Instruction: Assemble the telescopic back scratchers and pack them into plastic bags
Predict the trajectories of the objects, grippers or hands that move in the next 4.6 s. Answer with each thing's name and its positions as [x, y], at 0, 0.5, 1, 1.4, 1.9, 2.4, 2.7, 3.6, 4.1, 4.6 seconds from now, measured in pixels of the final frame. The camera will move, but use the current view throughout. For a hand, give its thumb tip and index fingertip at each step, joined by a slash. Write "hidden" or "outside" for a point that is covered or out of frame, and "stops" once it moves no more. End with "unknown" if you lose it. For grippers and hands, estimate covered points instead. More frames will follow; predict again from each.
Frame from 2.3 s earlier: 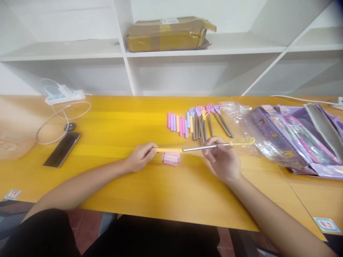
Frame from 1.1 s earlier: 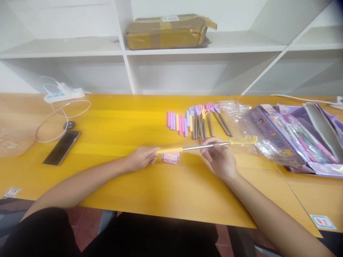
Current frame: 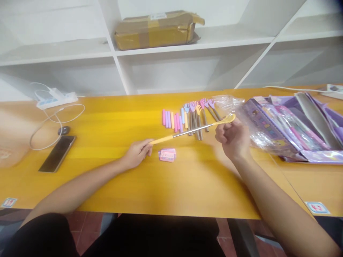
telescopic metal back scratcher with yellow claw: [201, 128] [196, 135] [195, 137] [190, 142] [185, 149] [185, 151] [184, 133] [176, 108] [175, 111] [173, 105]
yellow handle grip: [161, 140] [160, 143] [161, 145] [161, 147] [163, 152] [163, 154] [158, 132] [156, 112] hidden hidden
left hand: [152, 145]/[156, 146] [150, 147]/[154, 149] [150, 149]/[154, 149] [151, 152]/[155, 151] [151, 157]/[155, 151] [152, 160]/[157, 154] [147, 135]/[147, 138] [154, 115]/[154, 113] [157, 113]/[153, 118] [152, 104]/[153, 105]
right hand: [230, 119]/[224, 122] [219, 122]/[220, 130] [217, 125]/[220, 132] [207, 131]/[209, 138] [201, 140]/[201, 145] [199, 141]/[200, 147] [205, 129]/[204, 129] [200, 107]/[188, 107] [192, 109]/[183, 114] [189, 104]/[185, 107]

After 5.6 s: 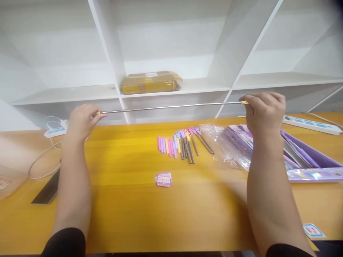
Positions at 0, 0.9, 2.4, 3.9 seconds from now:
telescopic metal back scratcher with yellow claw: [174, 106] [179, 106] [169, 122] [167, 137]
yellow handle grip: [98, 113] [101, 110] [140, 124] [152, 137]
left hand: [105, 115]/[102, 115] [106, 112]/[102, 111] [141, 124]/[140, 123] [154, 140]/[151, 138]
right hand: [245, 101]/[238, 102] [253, 105]/[246, 100] [201, 119]/[191, 119] [177, 137]/[175, 137]

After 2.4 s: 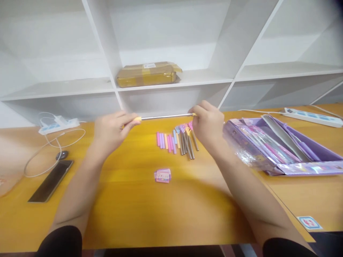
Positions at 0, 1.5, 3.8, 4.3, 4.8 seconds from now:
telescopic metal back scratcher with yellow claw: [167, 116] [165, 132] [181, 104] [176, 106] [177, 106]
yellow handle grip: [137, 119] [149, 133] [87, 111] [95, 111] [91, 112]
left hand: [137, 119]/[136, 118] [151, 136]/[148, 133] [84, 112]/[80, 118] [89, 114]/[85, 120] [86, 114]/[82, 119]
right hand: [202, 112]/[190, 113] [176, 133]/[174, 133] [270, 92]/[272, 105] unknown

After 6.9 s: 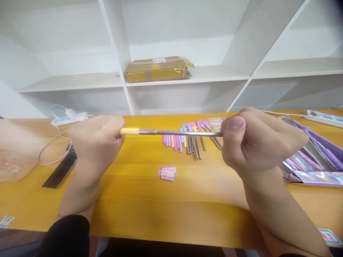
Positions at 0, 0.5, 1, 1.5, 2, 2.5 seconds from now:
telescopic metal back scratcher with yellow claw: [181, 133] [182, 150] [170, 170] [169, 155] [167, 144] [168, 136]
yellow handle grip: [128, 131] [127, 148] hidden hidden hidden [160, 135]
left hand: [110, 132]/[112, 139] [111, 139]/[117, 151] [149, 149]/[147, 167] [137, 144]/[139, 156] [147, 137]/[146, 147] [151, 130]/[149, 139]

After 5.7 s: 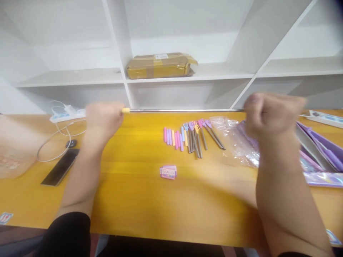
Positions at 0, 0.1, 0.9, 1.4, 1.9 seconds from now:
telescopic metal back scratcher with yellow claw: [185, 110] [180, 115] [178, 146] [177, 145] [184, 137]
yellow handle grip: [125, 110] [131, 114] [165, 144] [165, 144] [173, 143]
left hand: [116, 112]/[114, 117] [122, 116]/[121, 120] [145, 132]/[147, 146] [148, 135]/[150, 148] [173, 152]/[169, 152]
right hand: [245, 100]/[252, 118] [233, 104]/[243, 122] [186, 144]/[198, 150] [176, 145]/[192, 150] [187, 124]/[196, 133]

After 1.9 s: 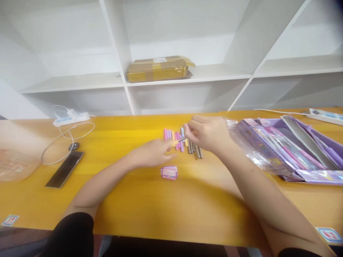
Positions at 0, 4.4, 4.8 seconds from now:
telescopic metal back scratcher with yellow claw: [183, 138] [186, 131] [195, 124]
clear plastic bag: hidden [134, 114] [143, 114]
left hand: [173, 153]/[169, 153] [142, 109]/[137, 112] [149, 112]/[145, 111]
right hand: [186, 126]/[195, 134] [194, 138]/[186, 139] [200, 130]/[194, 131]

